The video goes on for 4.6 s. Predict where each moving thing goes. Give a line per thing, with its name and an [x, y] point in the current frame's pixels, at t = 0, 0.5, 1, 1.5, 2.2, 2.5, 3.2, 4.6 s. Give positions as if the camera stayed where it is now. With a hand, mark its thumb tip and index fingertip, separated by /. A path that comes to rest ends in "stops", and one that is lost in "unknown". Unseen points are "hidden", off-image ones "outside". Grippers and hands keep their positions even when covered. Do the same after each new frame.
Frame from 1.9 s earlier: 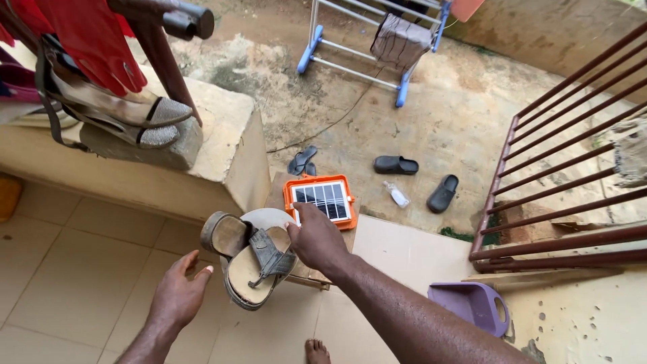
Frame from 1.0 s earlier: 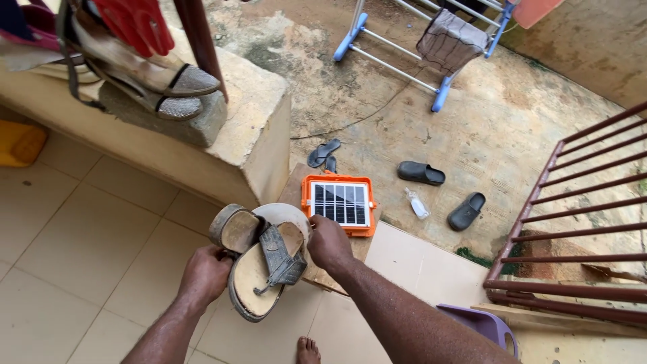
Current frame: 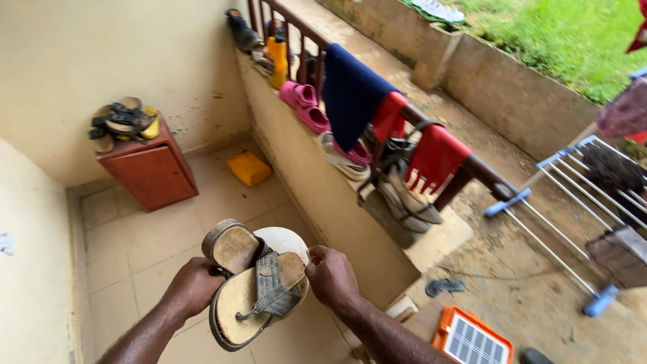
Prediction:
white bucket with grey sandals: [260, 279] [147, 239] [89, 185] [78, 130] [45, 78] [84, 68] [134, 44] [199, 112]
left hand: [234, 279]/[230, 279] [144, 245]/[142, 245] [92, 208]/[90, 214] [81, 164]/[82, 172] [70, 112]/[69, 120] [97, 106]/[97, 111] [138, 86]/[138, 91] [196, 144]/[197, 146]
right hand: [311, 266]/[310, 254] [215, 222]/[223, 221] [162, 178]/[167, 178] [142, 133]/[146, 134] [121, 96]/[129, 98] [143, 83]/[149, 84] [179, 62]/[182, 64] [217, 130]/[218, 126]

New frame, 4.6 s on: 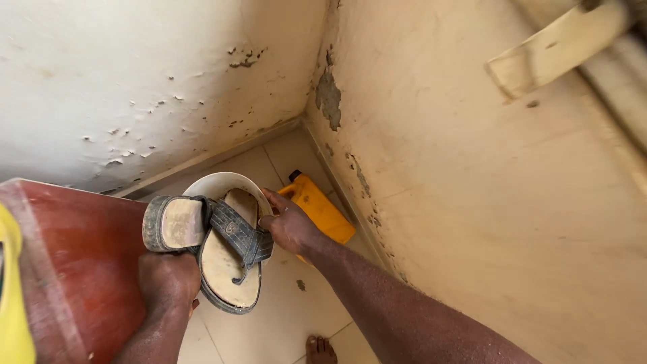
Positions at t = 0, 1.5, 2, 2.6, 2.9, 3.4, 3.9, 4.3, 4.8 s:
white bucket with grey sandals: [220, 231] [243, 237] [247, 268] [247, 268] [247, 268] [247, 268] [247, 268] [247, 268] hidden
left hand: [190, 257]/[192, 262] [208, 270]/[211, 266] [207, 282]/[183, 266] [157, 333]/[107, 241] unknown
right hand: [262, 222]/[259, 190] [266, 238]/[269, 217] [279, 249]/[279, 228] [324, 350]/[332, 231] unknown

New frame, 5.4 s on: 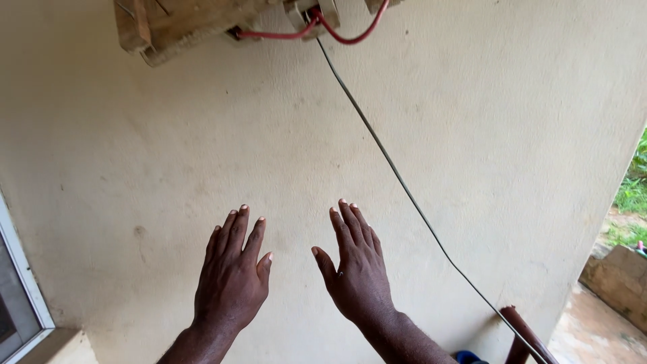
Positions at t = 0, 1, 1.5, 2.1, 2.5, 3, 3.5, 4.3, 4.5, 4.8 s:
left hand: [268, 256]/[259, 215] [253, 113]/[243, 70] [229, 47]/outside outside outside outside [218, 70]/outside [238, 198]/[229, 153] [256, 220]/[250, 175] [276, 244]/[273, 197]
right hand: [315, 251]/[338, 211] [303, 120]/[332, 74] [299, 54]/outside outside outside outside [289, 71]/outside [283, 192]/[321, 140] [298, 210]/[342, 155] [318, 247]/[366, 195]

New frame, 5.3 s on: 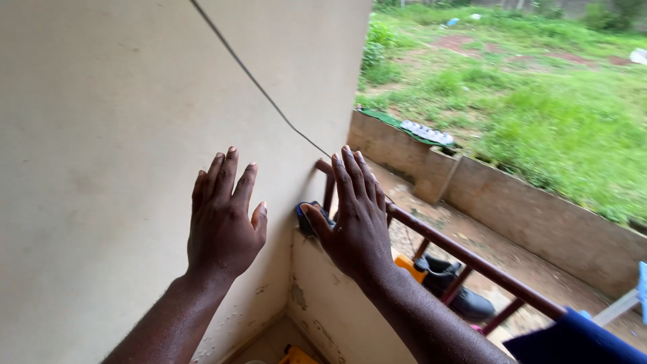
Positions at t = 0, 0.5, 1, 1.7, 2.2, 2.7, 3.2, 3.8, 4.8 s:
left hand: [261, 206]/[250, 165] [388, 236]/[386, 192] [528, 275]/[539, 227] outside unknown
right hand: [304, 209]/[339, 156] [439, 247]/[486, 204] [623, 312]/outside unknown

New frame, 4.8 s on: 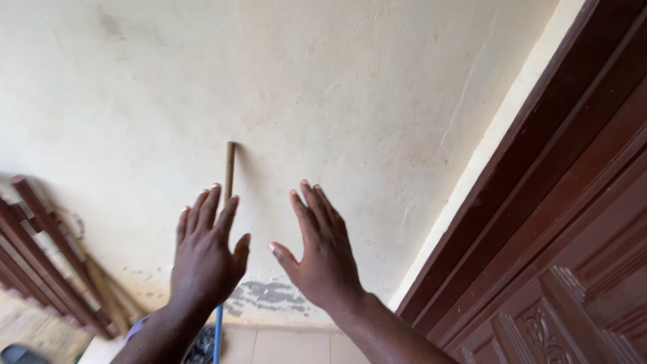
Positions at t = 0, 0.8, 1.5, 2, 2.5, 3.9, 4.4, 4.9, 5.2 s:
orange broom with wooden handle: [222, 258] [222, 258] [226, 249] [197, 264] [155, 307] outside hidden hidden hidden
left hand: [249, 240]/[233, 197] [225, 184]/[209, 159] [232, 182]/[227, 184] [194, 222]/[192, 226] [133, 279]/[136, 289] outside unknown
right hand: [274, 247]/[299, 193] [244, 174]/[256, 143] [233, 170]/[236, 150] [181, 182]/[174, 181] [70, 219]/[72, 214] outside unknown

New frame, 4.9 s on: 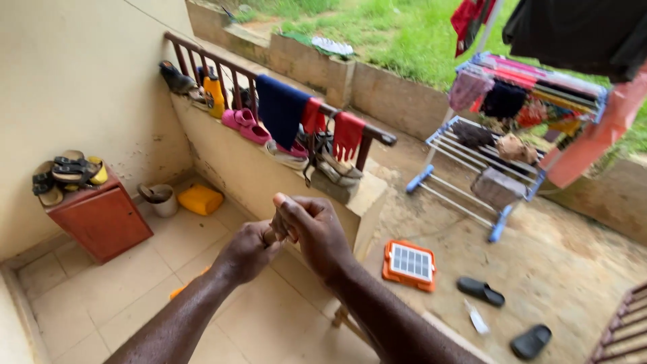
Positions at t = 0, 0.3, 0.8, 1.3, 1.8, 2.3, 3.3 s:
orange broom with wooden handle: [231, 259] [262, 214] [213, 197] [236, 198] [274, 235] [317, 289] [349, 360]
left hand: [280, 238]/[273, 244] [276, 216]/[266, 226] [252, 201]/[249, 207] [271, 211]/[272, 215] [317, 270]/[309, 271] [351, 332]/[346, 336] outside
right hand: [281, 193]/[287, 227] [270, 168]/[278, 199] [244, 159]/[248, 185] [262, 169]/[261, 194] [317, 234]/[314, 264] [358, 314]/[362, 357] outside

